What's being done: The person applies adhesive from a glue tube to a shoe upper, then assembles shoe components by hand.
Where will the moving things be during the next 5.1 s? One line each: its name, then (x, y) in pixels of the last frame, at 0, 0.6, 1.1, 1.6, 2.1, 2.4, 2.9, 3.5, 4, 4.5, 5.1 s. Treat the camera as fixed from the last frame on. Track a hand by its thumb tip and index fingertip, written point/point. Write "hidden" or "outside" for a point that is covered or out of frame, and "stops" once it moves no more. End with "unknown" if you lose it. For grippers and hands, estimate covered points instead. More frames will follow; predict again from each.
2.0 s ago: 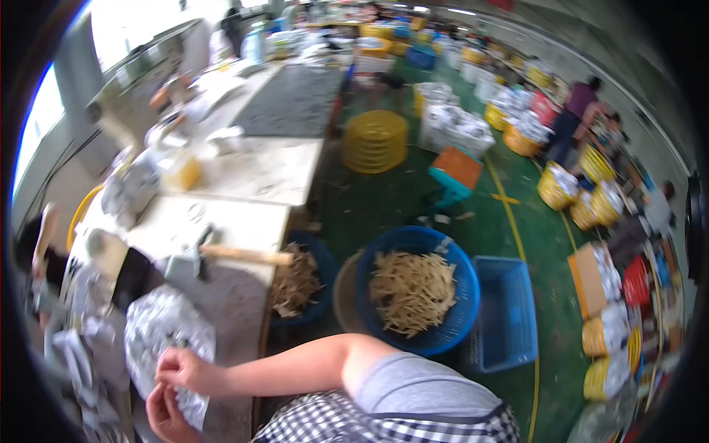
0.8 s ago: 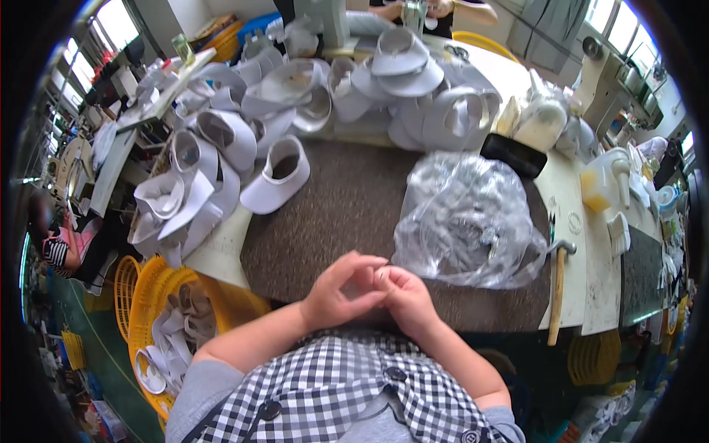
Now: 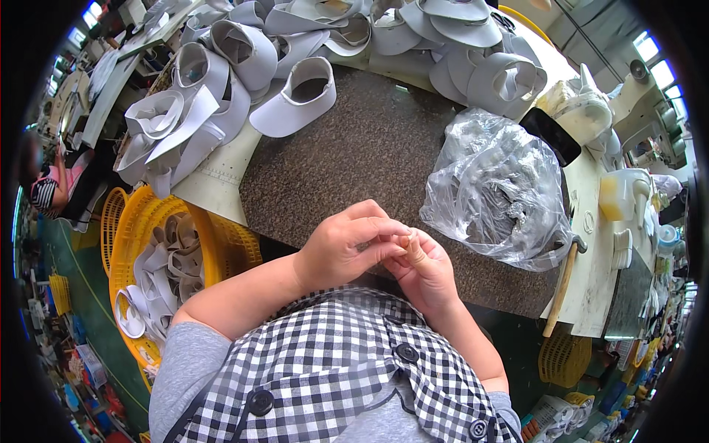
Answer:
silver sparkly bow: hidden hidden hidden hidden (520, 204) (499, 178) (457, 234) (446, 252) (447, 261) (437, 269) (434, 267)
left hand: (396, 252)/(406, 234) (403, 253)/(411, 242) (409, 254)/(419, 249) (509, 240)/(518, 230) (508, 206)/(511, 195) (495, 192)/(494, 185) (453, 232)/(452, 224) (447, 247)/(449, 244) (449, 257)/(450, 255) (444, 259)/(440, 262) (438, 249)/(438, 256)
right hand: (414, 237)/(396, 239) (420, 248)/(401, 249) (425, 255)/(409, 255) (533, 248)/(531, 247) (517, 241)/(514, 240) (508, 237)/(509, 237) (467, 252)/(475, 248) (454, 262)/(463, 259) (449, 266)/(458, 263) (447, 275)/(451, 265) (450, 263)/(451, 262)

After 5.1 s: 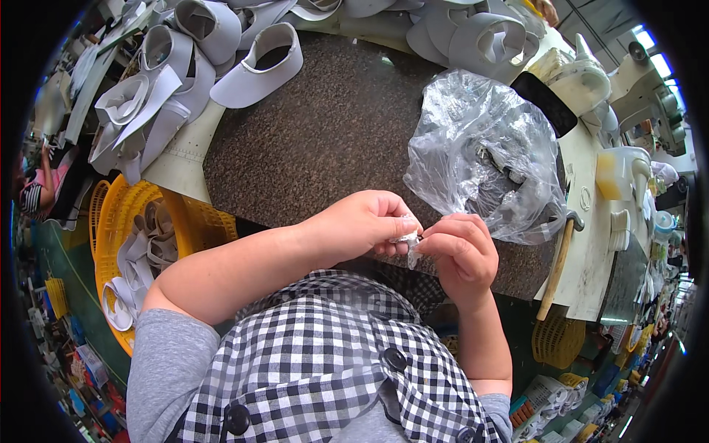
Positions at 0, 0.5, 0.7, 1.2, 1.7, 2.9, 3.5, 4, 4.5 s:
white shoe upper: (260, 66) (260, 66) (260, 66) (260, 66) (307, 122) (329, 199) (329, 201) (331, 194) (319, 178)
silver sparkly bow: (411, 245) (415, 217) (393, 215) (365, 211) (360, 214) (364, 207) (357, 210) (355, 215) (373, 206)
left hand: (416, 224)/(416, 232) (398, 201)/(403, 194) (385, 210)/(388, 204) (245, 117)/(253, 71) (313, 177)/(312, 136) (307, 170)/(305, 157) (298, 147)/(300, 149) (293, 136)/(298, 144) (280, 139)/(281, 143)
right hand: (430, 240)/(430, 239) (417, 224)/(411, 199) (398, 216)/(387, 201) (367, 217)/(366, 199) (360, 223)/(361, 204) (363, 214)/(372, 197) (354, 221)/(358, 201) (350, 223)/(357, 207) (363, 215)/(370, 197)

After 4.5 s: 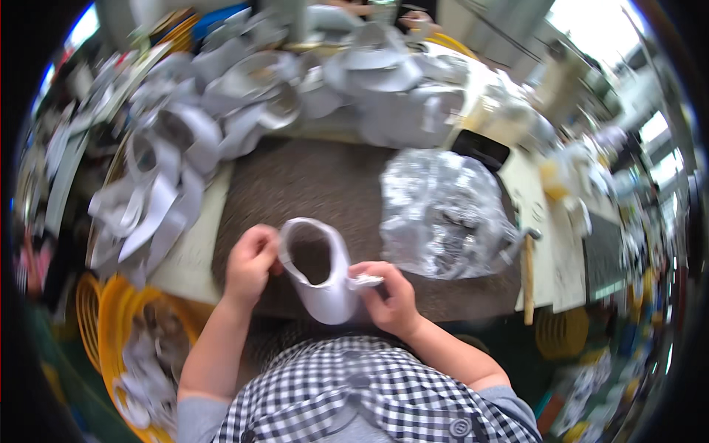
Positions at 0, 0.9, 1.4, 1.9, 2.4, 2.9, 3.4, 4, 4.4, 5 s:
white shoe upper: (318, 269) (313, 259) (316, 237) (322, 229) (318, 232) (301, 253) (304, 255) (312, 275) (291, 241) (282, 227)
teal and black thread snips: hidden hidden (537, 200) (354, 203) (346, 207) (350, 210) (349, 223) (344, 255) (354, 193) (357, 200)
left hand: (277, 241)/(278, 244) (270, 237)/(270, 241) (272, 243)/(277, 243) (316, 239)/(307, 232) (306, 243)/(307, 240) (286, 231)/(298, 213) (291, 229)/(305, 216) (309, 246)/(324, 239) (257, 204)/(280, 202) (238, 199)/(238, 191)
right hand: (359, 291)/(362, 276) (525, 216)/(530, 220) (539, 199)/(540, 199) (321, 221)/(329, 222) (318, 228)/(326, 230) (324, 220)/(322, 223) (350, 236)/(365, 215) (350, 255)/(365, 235) (362, 203)/(363, 184) (395, 271)/(382, 265)

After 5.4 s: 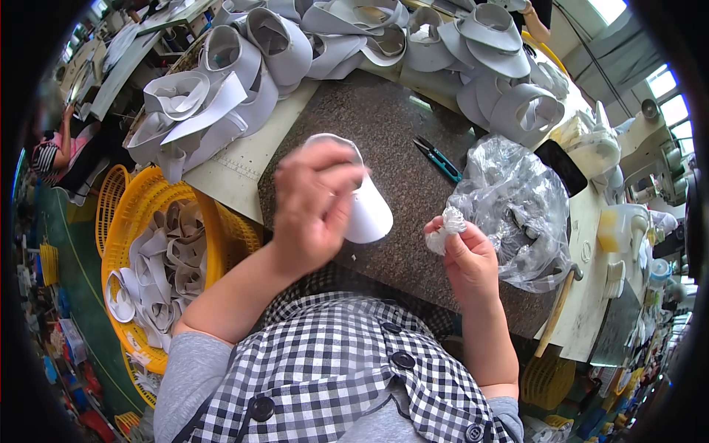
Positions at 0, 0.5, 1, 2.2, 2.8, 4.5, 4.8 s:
white shoe upper: (357, 194) (357, 194) (357, 194) (349, 194) (357, 207) (350, 175) (359, 172)
silver sparkly bow: (445, 230) (416, 244) (388, 286) (392, 246) (384, 135) (363, 166) (373, 164)
left hand: (346, 186)/(358, 168) (406, 252)/(406, 239) (390, 266)/(392, 262) (356, 259)/(362, 225) (384, 184)/(379, 179) (318, 147)/(337, 149) (326, 167)/(342, 152)
right hand: (446, 237)/(434, 222) (418, 251)/(417, 242) (402, 287)/(394, 267) (399, 252)/(403, 232) (383, 147)/(386, 139) (368, 178)/(369, 172) (373, 169)/(372, 164)

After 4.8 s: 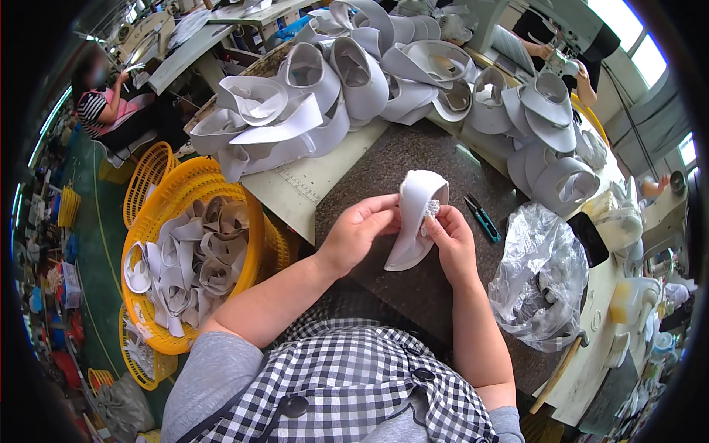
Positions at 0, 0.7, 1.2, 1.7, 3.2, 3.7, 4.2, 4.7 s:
white shoe upper: (417, 219) (410, 229) (415, 252) (417, 253) (402, 241) (397, 243) (412, 226) (418, 259)
silver sparkly bow: (430, 215) (454, 215) (460, 223) (460, 223) (460, 223) (456, 216) (427, 288) (435, 264)
left hand: (389, 208)/(404, 197) (404, 226)/(404, 221) (417, 245)/(418, 241) (412, 245)/(417, 242) (383, 254)/(396, 235) (379, 253)/(394, 248) (395, 259)/(405, 229) (409, 248)/(418, 250)
right hand: (428, 218)/(427, 213) (455, 233)/(464, 218) (436, 250)/(436, 239) (445, 236)/(444, 238) (412, 246)/(419, 234) (463, 223)/(470, 213) (425, 293)/(433, 275) (439, 268)/(435, 260)

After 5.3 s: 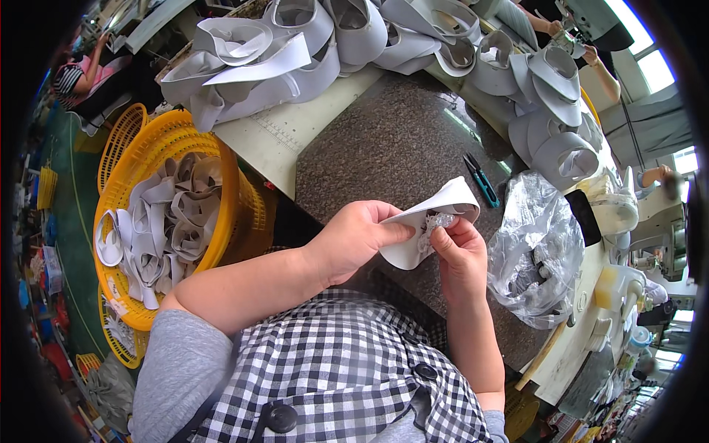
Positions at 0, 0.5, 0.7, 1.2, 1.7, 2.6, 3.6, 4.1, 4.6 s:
white shoe upper: (427, 219) (427, 213) (428, 214) (431, 218) (427, 228) (425, 225) (423, 225) (449, 247) (463, 258)
silver sparkly bow: (434, 227) (436, 220) (438, 221) (436, 230) (434, 230) (416, 241) (407, 243) hidden hidden
left hand: (411, 227)/(415, 224) (411, 228)/(407, 225) (414, 233)/(408, 225) (413, 243)/(410, 234) (415, 230)/(417, 225) (412, 230)/(417, 215) (400, 231)/(397, 222) (423, 278)/(429, 247) (430, 272)/(444, 252)
right hand: (435, 230)/(436, 223) (431, 227)/(434, 222) (430, 230)/(434, 224) (425, 239)/(431, 232) (431, 238)/(434, 227) (427, 233)/(430, 224) (416, 231)/(417, 222) (450, 253)/(449, 224) (440, 265)/(452, 242)

